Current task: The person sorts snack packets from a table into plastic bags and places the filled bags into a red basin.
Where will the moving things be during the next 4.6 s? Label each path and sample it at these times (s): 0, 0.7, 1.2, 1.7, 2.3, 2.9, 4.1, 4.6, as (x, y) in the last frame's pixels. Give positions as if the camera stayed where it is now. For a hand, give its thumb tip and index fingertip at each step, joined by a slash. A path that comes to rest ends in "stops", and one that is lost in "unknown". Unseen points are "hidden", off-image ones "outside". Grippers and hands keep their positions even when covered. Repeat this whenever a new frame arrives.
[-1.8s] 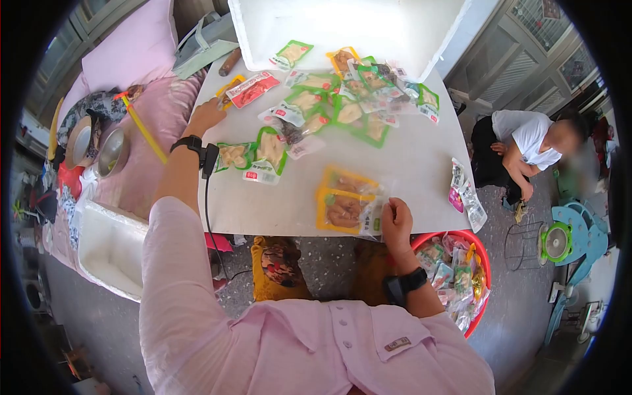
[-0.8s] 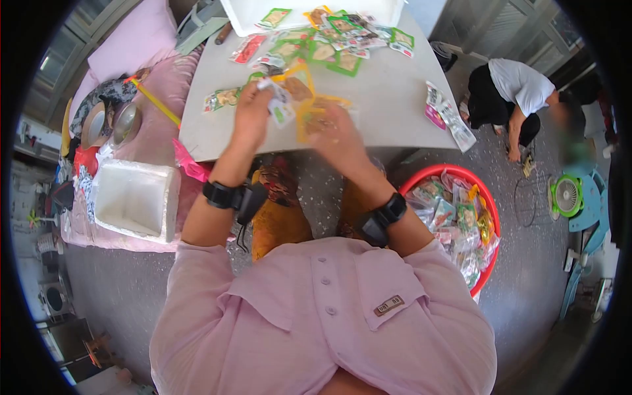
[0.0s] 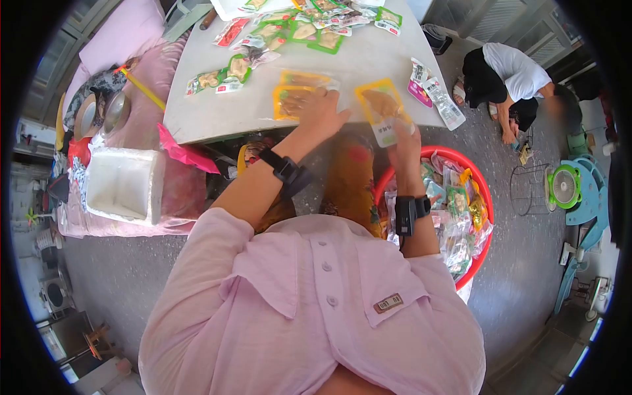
clear plastic bag of yellow snack packets: (304, 96) (304, 95) (304, 95) (295, 95) (300, 96) (302, 100) (376, 204) (448, 204)
yellow snack packet: (383, 109) (374, 107) (370, 108) (367, 110) (309, 93) (305, 96) hidden hidden
left hand: (346, 107)/(335, 98) (347, 113)/(335, 107) (337, 108)/(333, 108) (324, 106)/(321, 108) (331, 117)/(326, 118) (326, 141)/(324, 135) (343, 160)/(348, 155) (355, 153)/(359, 153)
right hand: (396, 123)/(396, 113) (392, 115)/(390, 108) (389, 116)/(387, 107) (388, 118)/(385, 111) (339, 108)/(338, 105) (361, 99)/(361, 90) (395, 201)/(399, 180) (467, 208)/(466, 201)

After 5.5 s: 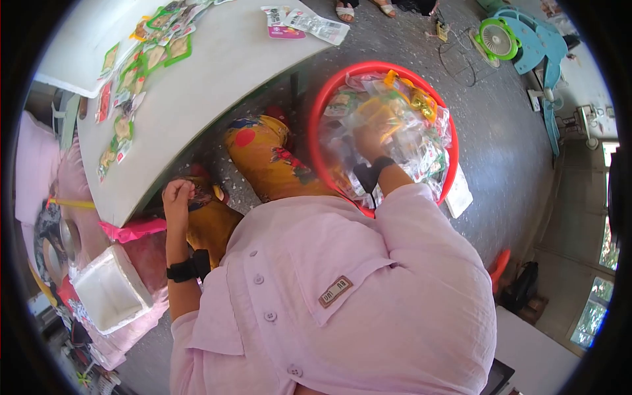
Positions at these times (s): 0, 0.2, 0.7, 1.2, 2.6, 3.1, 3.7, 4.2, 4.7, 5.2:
clear plastic bag of yellow snack packets: (380, 117) (371, 118) (366, 120) stops
clear plastic bag: hidden hidden hidden hidden (147, 201) (111, 200) (63, 211) (97, 179) (100, 180) (124, 165)
green snack packet: (123, 133) (123, 133) (123, 133) (123, 133) (123, 133) (123, 133) (123, 133) (123, 133) (145, 126) (193, 102)
left hand: (185, 184)/(188, 184) (183, 188)/(186, 188) (111, 264)/(107, 264) (120, 289)/(122, 288) (156, 206)/(158, 212) (138, 213)/(129, 208) (75, 191)/(73, 190) (116, 155)/(117, 156) (120, 163)/(119, 162) (165, 144)/(165, 144)
right hand: (360, 136)/(359, 135) (360, 146)/(359, 145) (281, 112)/(279, 104) (220, 158)/(216, 155) (169, 180)/(170, 183) (142, 188)/(138, 183) (159, 178)/(157, 172) (154, 140)/(155, 129) (149, 121)/(152, 110) (211, 86)/(211, 80)

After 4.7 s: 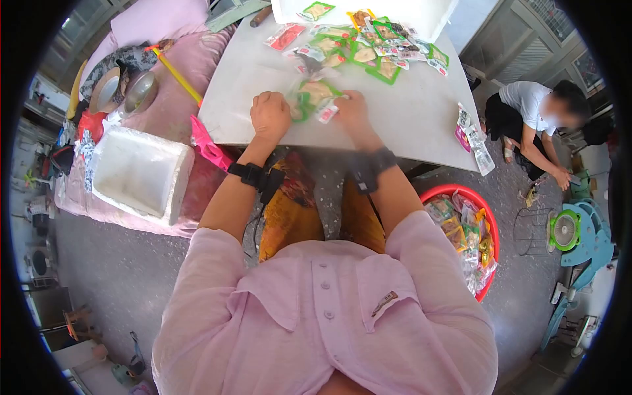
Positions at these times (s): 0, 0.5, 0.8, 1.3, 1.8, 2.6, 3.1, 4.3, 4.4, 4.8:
clear plastic bag: (265, 97) (308, 115) (324, 112) (347, 122) (351, 117) (362, 113) (366, 106) (381, 112) (397, 119) (369, 114)
green snack packet: (320, 98) (386, 130) (393, 131) (368, 130) (362, 121) (356, 113) (356, 109) (364, 113) stops
green snack packet with red dot: (333, 59) (333, 59) (333, 59) (333, 59) (333, 59) (333, 59) (338, 57) (349, 97) (366, 129) (409, 158)
left hand: (283, 102)/(281, 100) (337, 132)/(334, 132) (351, 127)/(349, 128) (373, 130)/(369, 129) (375, 128)/(371, 129) (380, 133)/(376, 132) (348, 67)/(343, 58) (364, 103)/(371, 98) (381, 126)/(386, 125) (379, 136)/(374, 125)
right hand: (336, 101)/(341, 95) (413, 136)/(415, 132) (419, 138)/(422, 133) (399, 127)/(397, 121) (386, 128)/(382, 127) (378, 129)/(378, 130) (401, 125)/(400, 121) (407, 121)/(394, 120) (407, 128)/(384, 126) (436, 161)/(431, 150)

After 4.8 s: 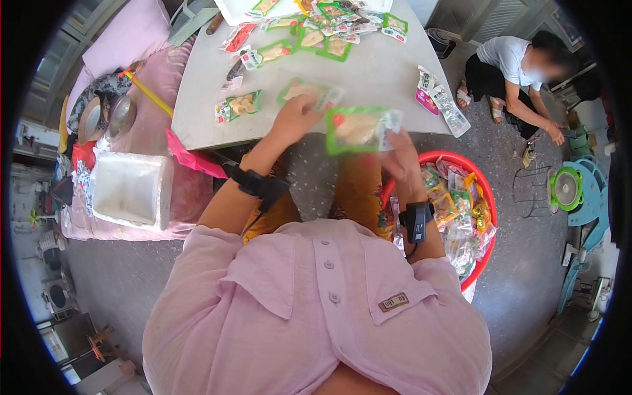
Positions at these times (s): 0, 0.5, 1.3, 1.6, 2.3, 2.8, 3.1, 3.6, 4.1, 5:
green snack packet with red dot: (361, 130) (368, 114) (339, 103) (317, 110) (307, 109) (301, 112) (301, 112) (303, 113) (301, 114) hidden
green snack packet: (269, 53) (269, 53) (269, 53) (269, 53) (268, 48) (287, 63) (332, 88) (384, 117) (345, 107) (313, 109)
left hand: (321, 115)/(318, 105) (330, 116)/(327, 115) (338, 113)/(334, 113) (336, 119)/(332, 119) (262, 61)/(263, 57) (286, 62)/(282, 63) (361, 112)/(354, 100) (340, 115)/(336, 114) (343, 123)/(339, 121) (319, 143)/(322, 132)
right hand: (388, 129)/(382, 118) (392, 122)/(392, 116) (358, 114)/(357, 108) (353, 111)/(355, 118) (360, 106)/(360, 101) (351, 103)/(360, 88) (356, 114)/(362, 97) (399, 128)/(399, 117) (354, 112)/(352, 105) (358, 108)/(355, 98)

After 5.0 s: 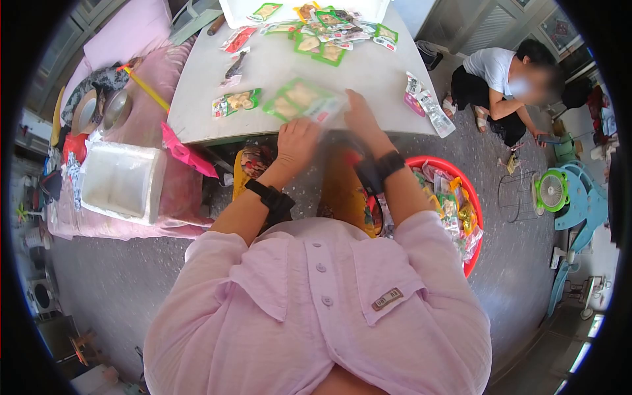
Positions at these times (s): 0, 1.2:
clear plastic bag: (306, 103) (360, 156)
left hand: (313, 138)/(317, 126) (343, 132)/(347, 129)
right hand: (350, 107)/(348, 98) (395, 164)/(398, 154)

